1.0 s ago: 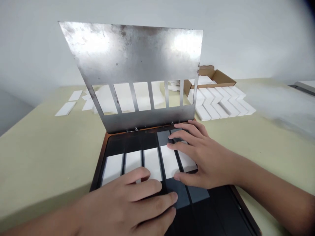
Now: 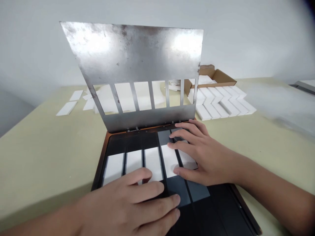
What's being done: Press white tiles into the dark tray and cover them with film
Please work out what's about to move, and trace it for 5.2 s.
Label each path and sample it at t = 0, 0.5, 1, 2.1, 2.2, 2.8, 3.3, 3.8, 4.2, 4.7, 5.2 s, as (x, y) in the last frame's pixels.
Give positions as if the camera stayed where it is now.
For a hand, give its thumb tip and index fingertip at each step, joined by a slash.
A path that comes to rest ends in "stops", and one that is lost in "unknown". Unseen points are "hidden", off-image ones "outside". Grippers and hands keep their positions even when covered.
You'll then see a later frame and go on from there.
clear film strip: (172, 167) (171, 163) (170, 161) (170, 156) stops
left hand: (170, 226)/(178, 214) (172, 234)/(177, 196) (167, 211)/(172, 180) (174, 217)/(179, 188) (172, 210)/(178, 183) (162, 191)/(173, 173) (164, 191)/(169, 168) (170, 207)/(179, 185) (174, 206)/(179, 174) (169, 204)/(177, 171) (169, 203)/(175, 175)
right hand: (177, 171)/(170, 148) (178, 171)/(170, 149) (188, 166)/(170, 149) (178, 163)/(171, 150) (178, 162)/(171, 150) (177, 172)/(170, 150) (169, 174)/(172, 151) (173, 154)/(172, 151) (175, 147)/(173, 151) (170, 158)/(167, 140) (175, 149)/(170, 143)

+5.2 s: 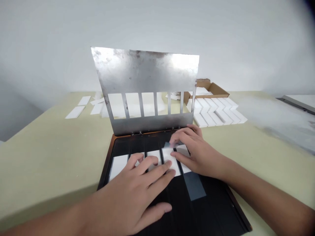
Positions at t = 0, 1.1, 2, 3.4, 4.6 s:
left hand: (169, 201)/(175, 176) (161, 196)/(174, 173) (161, 197)/(175, 174) (163, 200)/(175, 173) unknown
right hand: (175, 152)/(171, 146) (178, 159)/(178, 164) (178, 159)/(178, 163) (179, 165)/(182, 170) (192, 173)/(183, 147)

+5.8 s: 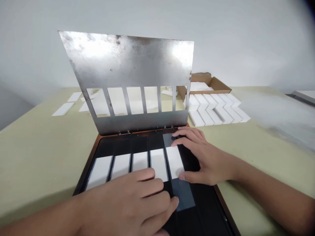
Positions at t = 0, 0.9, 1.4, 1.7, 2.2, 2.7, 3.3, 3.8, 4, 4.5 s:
left hand: outside/(178, 203) (169, 232)/(178, 202) (168, 232)/(178, 202) (170, 234)/(178, 203) (170, 234)/(178, 203) outside/(181, 205) outside/(180, 196) (171, 225)/(178, 193) (172, 233)/(180, 199) (174, 234)/(179, 198)
right hand: (180, 178)/(174, 148) (181, 179)/(175, 149) (181, 177)/(175, 150) (180, 179)/(175, 151) (180, 178)/(175, 150) (179, 179)/(175, 150) (179, 175)/(175, 150) (180, 168)/(175, 151) (181, 177)/(175, 151) (180, 176)/(175, 151)

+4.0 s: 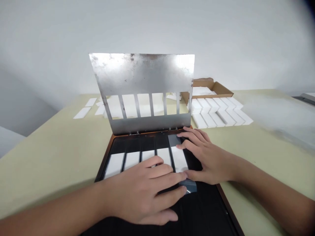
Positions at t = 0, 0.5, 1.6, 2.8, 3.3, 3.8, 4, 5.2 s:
clear film strip: (181, 163) (181, 164) (181, 160) (181, 162) (180, 157) (179, 156) stops
left hand: (177, 218)/(184, 191) (179, 219)/(183, 190) (178, 208)/(183, 185) (178, 205)/(182, 181) (177, 197)/(182, 178) (175, 188)/(178, 171) (178, 200)/(184, 186) (176, 190)/(178, 166)
right hand: (185, 174)/(180, 150) (184, 173)/(180, 150) (184, 167)/(179, 151) (185, 174)/(179, 151) (193, 164)/(180, 151) (182, 177)/(179, 150) (183, 171)/(179, 150) (183, 169)/(179, 150)

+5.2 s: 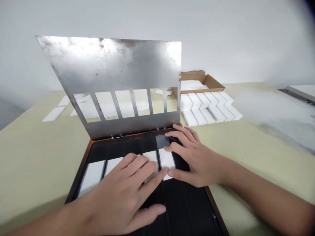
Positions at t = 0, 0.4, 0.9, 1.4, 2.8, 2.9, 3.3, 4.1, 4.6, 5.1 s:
white rectangular tile: (92, 178) (92, 178) (92, 178) (92, 178) (92, 178) (92, 178) (92, 178) (92, 178) (90, 226) outside
white rectangular tile: (167, 163) (167, 163) (167, 163) (167, 163) (167, 163) (167, 163) (167, 163) (167, 163) (167, 164) outside
left hand: (162, 200)/(165, 172) (164, 206)/(173, 184) (159, 191)/(168, 171) (160, 195)/(167, 172) (162, 199)/(170, 173) (163, 199)/(170, 173) (159, 193)/(167, 174) (161, 201)/(169, 174) (133, 192)/(138, 159) outside
right hand: (171, 174)/(167, 152) (173, 161)/(169, 153) (170, 177)/(167, 153) (168, 159)/(168, 153) (168, 153)/(167, 155) (169, 154)/(166, 156) (171, 161)/(166, 159) (176, 162)/(178, 174) (162, 171)/(159, 157) outside/(164, 226)

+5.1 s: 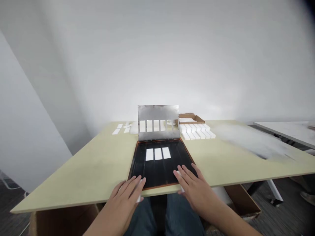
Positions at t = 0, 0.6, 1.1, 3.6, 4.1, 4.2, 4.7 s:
white rectangular tile: (150, 154) (151, 178) hidden hidden hidden hidden hidden
white rectangular tile: (166, 153) (168, 164) (175, 167) hidden hidden hidden hidden
left hand: (137, 194)/(148, 178) (154, 194)/(158, 172) (163, 158)/(163, 149) unknown
right hand: (179, 191)/(173, 173) (164, 180)/(163, 159) (172, 165)/(163, 156) unknown

